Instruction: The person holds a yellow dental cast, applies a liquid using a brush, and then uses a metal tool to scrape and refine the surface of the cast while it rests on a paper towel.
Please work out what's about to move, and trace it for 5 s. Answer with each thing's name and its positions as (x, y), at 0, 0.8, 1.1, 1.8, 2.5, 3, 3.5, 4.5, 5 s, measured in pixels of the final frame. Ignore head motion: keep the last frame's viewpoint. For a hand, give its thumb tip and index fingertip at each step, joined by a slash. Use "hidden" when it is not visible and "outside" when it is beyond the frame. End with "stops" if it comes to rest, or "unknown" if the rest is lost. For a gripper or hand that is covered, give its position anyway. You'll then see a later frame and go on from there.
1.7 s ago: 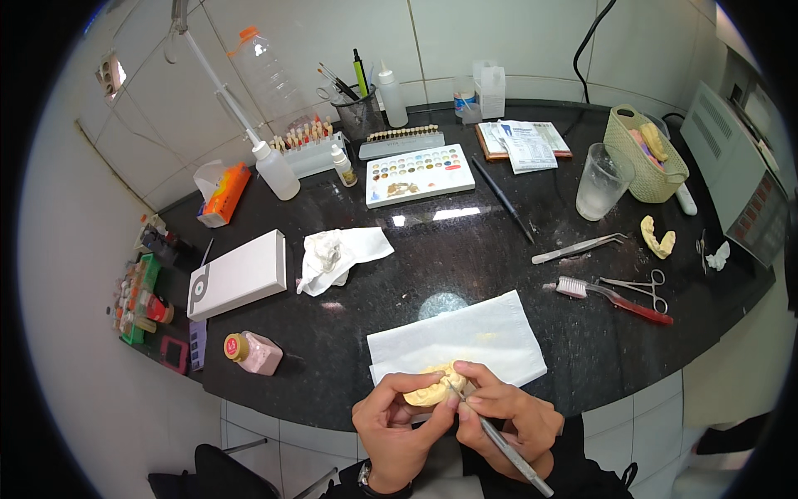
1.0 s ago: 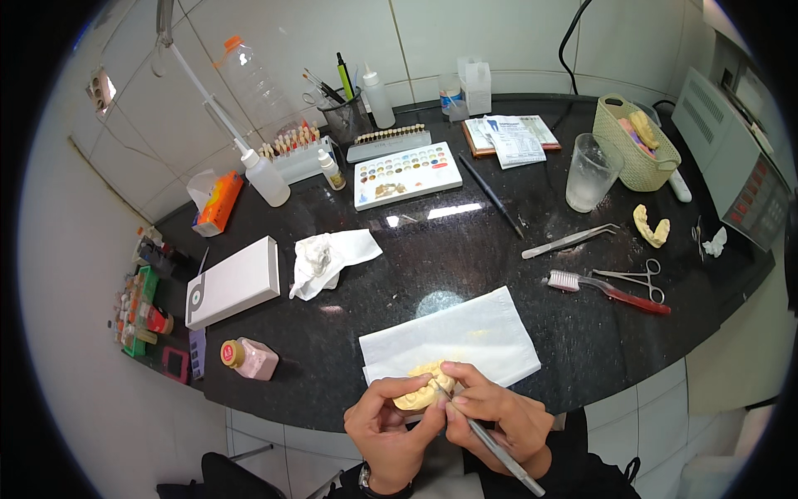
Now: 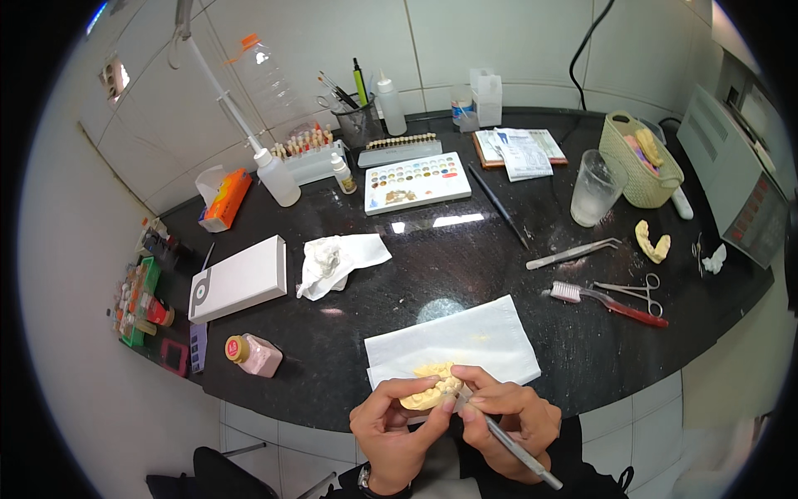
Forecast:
metal carving knife: (507, 442) (516, 425) (515, 427) (536, 417) (532, 404) (515, 420) (506, 433) (502, 429) (499, 437)
left hand: (446, 401)/(428, 378) (449, 395)/(432, 374) (448, 394)/(432, 373) (439, 391)/(417, 353) (453, 400)/(431, 375) (449, 394)/(428, 372) (445, 395)/(422, 375) (449, 392)/(427, 372) (444, 396)/(422, 376)
right hand: (458, 413)/(474, 399) (468, 401)/(475, 393) (469, 400)/(478, 394) (495, 382)/(484, 357) (524, 409)/(511, 358) (471, 404)/(483, 390) (463, 409)/(469, 401) (469, 407)/(473, 396) (459, 413)/(466, 402)

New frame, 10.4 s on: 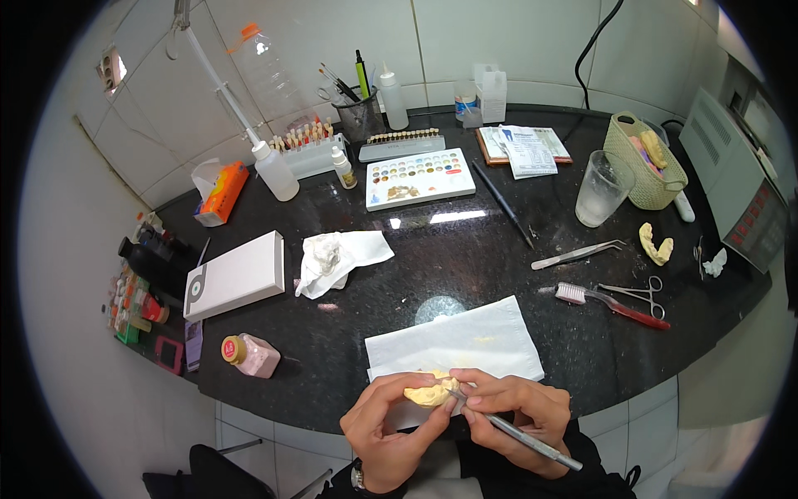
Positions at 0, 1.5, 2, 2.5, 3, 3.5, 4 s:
metal carving knife: (516, 434) (513, 437) (499, 445) (494, 445) (502, 441) (502, 437) (495, 440)

